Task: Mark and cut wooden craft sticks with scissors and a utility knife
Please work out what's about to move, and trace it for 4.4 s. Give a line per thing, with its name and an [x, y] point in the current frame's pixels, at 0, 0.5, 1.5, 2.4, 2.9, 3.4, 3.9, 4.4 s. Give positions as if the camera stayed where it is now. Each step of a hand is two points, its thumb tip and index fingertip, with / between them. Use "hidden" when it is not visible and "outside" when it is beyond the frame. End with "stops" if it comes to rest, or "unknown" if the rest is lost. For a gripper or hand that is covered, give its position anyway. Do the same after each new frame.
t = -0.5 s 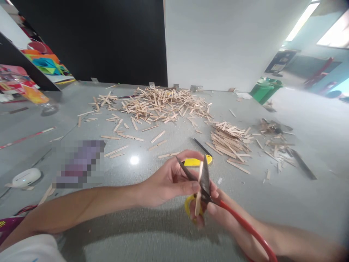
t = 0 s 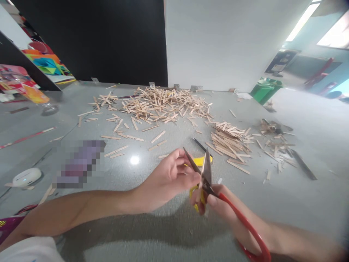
red and yellow scissors: [207, 187] [204, 187] [217, 196] [214, 197] [211, 197] [208, 197] [209, 192] [205, 198]
wooden craft stick: [202, 182] [186, 157] [178, 153] [179, 156] [179, 158] [177, 158] [176, 157] [169, 165]
left hand: [206, 184]/[196, 168] [195, 167]/[183, 186] [181, 166]/[184, 154] [178, 167]/[186, 155] [177, 168]/[186, 154] [175, 169]/[187, 155] [177, 166]/[182, 159] [179, 149]/[176, 166]
right hand: [206, 197]/[201, 215] [206, 199]/[196, 209] [230, 209]/[227, 227] [218, 201]/[219, 226] unknown

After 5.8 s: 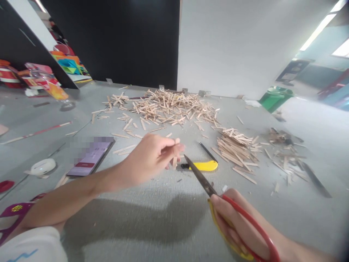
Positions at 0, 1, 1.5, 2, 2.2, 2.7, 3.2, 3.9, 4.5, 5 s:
red and yellow scissors: [210, 191] [211, 203] [211, 204] [209, 200] [208, 198] [212, 199] [211, 202] [208, 199] [211, 205] [210, 201]
wooden craft stick: [176, 154] [176, 162] [179, 164] [180, 162] [182, 159] [177, 161] [178, 163] [179, 163] [176, 166] [181, 160]
left hand: [183, 147]/[176, 165] [188, 146]/[186, 166] [191, 151]/[186, 169] [187, 153]/[176, 171] [186, 157]/[172, 173] [188, 146]/[187, 164] [190, 148]/[186, 166] [188, 156]/[178, 171] [189, 152]/[184, 169] [186, 156]/[171, 174]
right hand: [210, 191]/[227, 235] [216, 212]/[221, 241] [212, 213]/[223, 244] unknown

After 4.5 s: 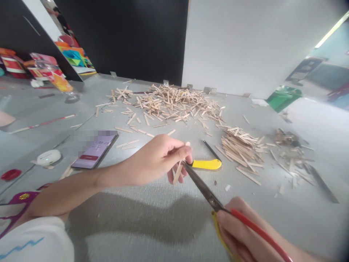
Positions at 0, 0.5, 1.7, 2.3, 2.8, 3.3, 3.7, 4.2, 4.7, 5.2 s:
red and yellow scissors: [215, 204] [214, 200] [214, 200] [214, 206] [211, 204] [217, 198] [219, 201] [216, 201] [218, 201] [217, 197]
wooden craft stick: [181, 163] [187, 157] [183, 161] [181, 165] [184, 162] [180, 145] [184, 156] [184, 157] [185, 158] [193, 154]
left hand: [195, 150]/[189, 167] [192, 154]/[176, 171] [199, 149]/[193, 166] [195, 159]/[178, 176] [189, 164]/[171, 178] [190, 131]/[190, 145] [193, 141]/[196, 154] [198, 146]/[199, 159] [195, 163]/[204, 154] [202, 159]/[194, 138]
right hand: [218, 210]/[231, 242] [211, 204]/[239, 255] [211, 206]/[230, 240] [217, 223]/[234, 256] [205, 207]/[233, 252] [218, 202]/[232, 243] [227, 212]/[227, 244] [214, 208]/[233, 249] [220, 209]/[228, 237] [224, 218]/[212, 228]

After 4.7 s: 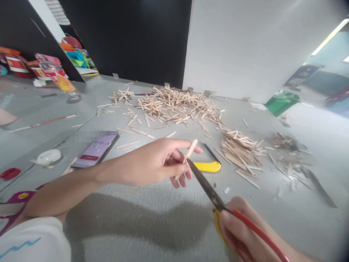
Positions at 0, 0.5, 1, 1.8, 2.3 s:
red and yellow scissors: [218, 203] [217, 199] [220, 204] [218, 211] hidden
wooden craft stick: [186, 159] [194, 156] [213, 181] [212, 197] [210, 196]
left hand: [196, 165]/[204, 156] [203, 161]/[195, 140] [220, 195]/[211, 156] [216, 202]/[214, 166] [217, 198]/[217, 166]
right hand: [220, 211]/[227, 239] [224, 220]/[212, 231] [225, 225]/[211, 229] [234, 232]/[200, 245] unknown

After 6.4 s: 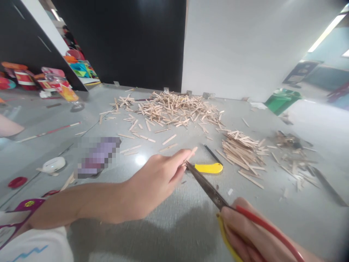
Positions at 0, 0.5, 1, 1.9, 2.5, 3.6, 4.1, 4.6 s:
red and yellow scissors: [220, 202] [226, 207] [222, 204] [224, 202] [230, 200] [204, 193] stops
wooden craft stick: [187, 159] [186, 156] [186, 159] [186, 159] [183, 142] [188, 152] [191, 152] [187, 151]
left hand: [185, 164]/[197, 157] [196, 164]/[196, 155] [190, 169]/[196, 157] [188, 168]/[187, 169] [185, 148]/[189, 154] [190, 147]/[178, 167] [192, 147]/[187, 168] [189, 146]/[179, 166]
right hand: [220, 205]/[244, 256] [235, 213]/[240, 253] [225, 212]/[237, 245] [223, 208]/[248, 252] [245, 193]/[236, 255] [206, 201]/[205, 226] stops

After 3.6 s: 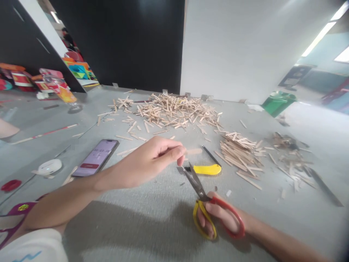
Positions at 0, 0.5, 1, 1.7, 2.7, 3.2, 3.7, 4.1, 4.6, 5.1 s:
red and yellow scissors: [202, 195] [202, 194] [202, 193] [202, 193] [202, 194] [226, 202] [220, 210] [219, 207] [220, 205] [222, 204]
wooden craft stick: [187, 153] [189, 153] [185, 152] [190, 172] [186, 153] [180, 144] [190, 161] [188, 160] [188, 158] [189, 156]
left hand: [188, 148]/[176, 169] [190, 149]/[185, 170] [187, 147]/[177, 167] [194, 174]/[175, 186] [193, 153]/[189, 171] [179, 131]/[188, 159] [181, 148]/[197, 175] [193, 154]/[201, 174] [193, 161]/[202, 168] [191, 166]/[194, 177]
right hand: [205, 202]/[203, 228] [203, 202]/[203, 226] [203, 201]/[203, 227] [203, 201]/[203, 227] [203, 201]/[203, 227] [232, 219]/[222, 232] [227, 220]/[232, 258] [224, 213]/[233, 255] [224, 211]/[234, 252] [229, 209]/[232, 245]

